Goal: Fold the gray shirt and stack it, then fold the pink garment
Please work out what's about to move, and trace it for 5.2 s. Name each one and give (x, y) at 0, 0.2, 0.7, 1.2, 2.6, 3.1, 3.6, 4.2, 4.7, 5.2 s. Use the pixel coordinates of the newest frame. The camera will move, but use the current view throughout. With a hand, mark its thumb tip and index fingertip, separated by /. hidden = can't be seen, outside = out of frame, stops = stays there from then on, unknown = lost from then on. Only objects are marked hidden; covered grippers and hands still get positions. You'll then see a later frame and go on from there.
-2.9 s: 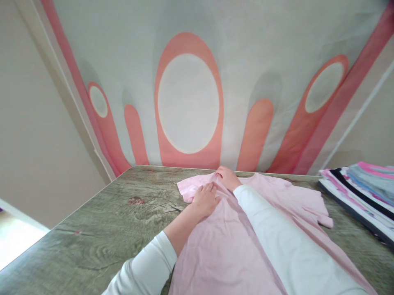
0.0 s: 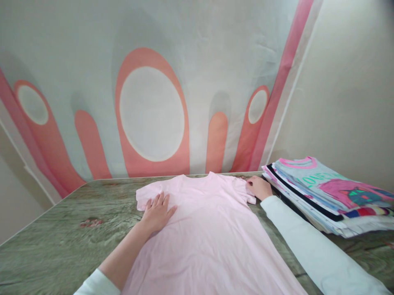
light pink T-shirt: (205, 234) (206, 234) (205, 233) (198, 232) (201, 230) (203, 231) (202, 230) (202, 232) (200, 232) (197, 231)
right hand: (250, 183)/(249, 185) (254, 182)/(254, 184) (251, 182)/(250, 182) (249, 184)/(249, 184) (226, 182)/(219, 181) (216, 177)/(217, 177) (216, 174)/(216, 174) (224, 182)/(217, 177) (251, 179)/(247, 179) (249, 183)/(246, 183)

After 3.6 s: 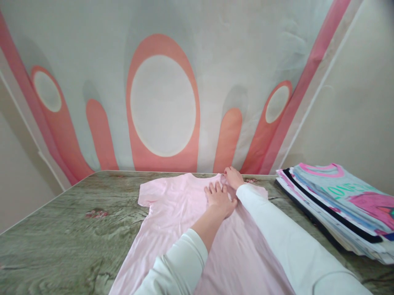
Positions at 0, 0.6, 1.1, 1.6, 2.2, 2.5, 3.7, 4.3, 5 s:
left hand: (237, 199)/(225, 185) (235, 197)/(224, 185) (237, 198)/(231, 186) (254, 212)/(250, 200) unknown
right hand: (226, 174)/(225, 174) (233, 183)/(226, 178) (263, 183)/(259, 182) (261, 186)/(258, 187) (262, 189)/(260, 190) (262, 188)/(262, 191) (255, 187)/(250, 187) (256, 186)/(249, 182) (253, 196)/(246, 190)

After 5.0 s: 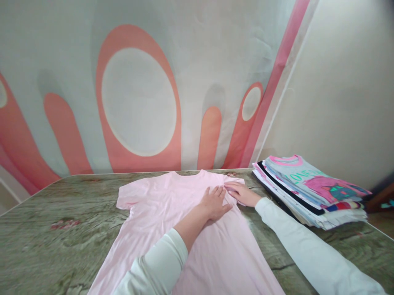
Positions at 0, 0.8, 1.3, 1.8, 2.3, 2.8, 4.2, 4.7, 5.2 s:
light pink T-shirt: (186, 230) (186, 230) (186, 230) (187, 231) (188, 232) (196, 235) (192, 246) stops
right hand: (232, 189)/(226, 185) (246, 200)/(240, 201) (242, 193)/(236, 191) unknown

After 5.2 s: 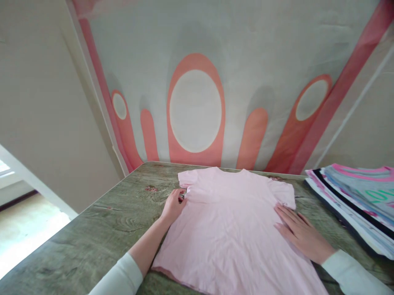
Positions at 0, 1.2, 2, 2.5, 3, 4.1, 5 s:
light pink T-shirt: (230, 225) (239, 229) (231, 220) (232, 217) (231, 215) (236, 219) (235, 215)
left hand: (184, 200)/(185, 193) (190, 202)/(194, 199) (192, 207)/(195, 202) (192, 206)/(194, 201) (185, 208)/(187, 198) (208, 221)/(206, 203) (236, 206)/(237, 196)
right hand: (278, 227)/(275, 208) (297, 234)/(283, 220) (205, 184)/(201, 183) (206, 172)/(203, 170) (203, 169)/(205, 170) (236, 206)/(234, 192) (230, 227)/(224, 207)

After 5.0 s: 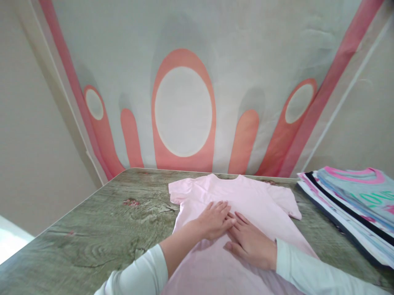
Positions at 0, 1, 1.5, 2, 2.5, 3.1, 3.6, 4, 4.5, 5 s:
light pink T-shirt: (232, 233) (231, 228) (233, 229) (233, 227) (231, 226) (229, 226) (228, 225) (227, 224) (233, 231) (235, 233)
left hand: (233, 221)/(232, 207) (204, 182)/(200, 175) (224, 204)/(222, 192) (225, 203)/(222, 191) (224, 203)/(221, 191) (224, 203)/(221, 191) (224, 203)/(221, 191) (224, 203)/(221, 191) (225, 203)/(222, 190) (222, 198)/(221, 187)
right hand: (228, 249)/(219, 223) (229, 246)/(219, 221) (230, 240)/(222, 215) (246, 194)/(250, 185) (240, 180)/(245, 174) (268, 190)/(270, 182) (274, 194)/(270, 185) (275, 190)/(277, 183) (287, 197)/(282, 190) (278, 217)/(272, 203)

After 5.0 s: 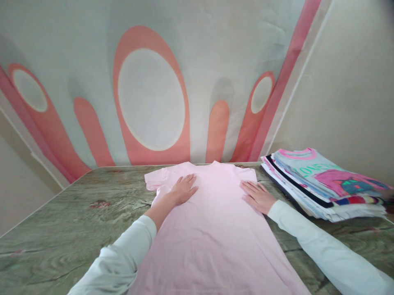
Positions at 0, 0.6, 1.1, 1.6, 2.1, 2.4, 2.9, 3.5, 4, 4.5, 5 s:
light pink T-shirt: (209, 217) (206, 224) (205, 226) (205, 226) (201, 225) (201, 224) (200, 225) (208, 201) (210, 201) (210, 202) (208, 199)
left hand: (197, 188)/(196, 178) (160, 220)/(163, 204) (191, 218)/(192, 204) (164, 224)/(162, 206) (165, 228)/(165, 208) (164, 227)/(165, 207) (164, 227)/(165, 207) (178, 200)/(177, 188) (205, 206)/(206, 195) (208, 213)/(210, 199) (218, 217)/(215, 199)
right hand: (244, 197)/(241, 186) (240, 226)/(235, 205) (221, 225)/(216, 206) (214, 228)/(211, 208) (213, 226)/(211, 206) (234, 205)/(238, 192) (237, 243)/(232, 217) (243, 207)/(239, 192) (218, 213)/(217, 198) (243, 289)/(224, 244) (231, 217)/(235, 199)

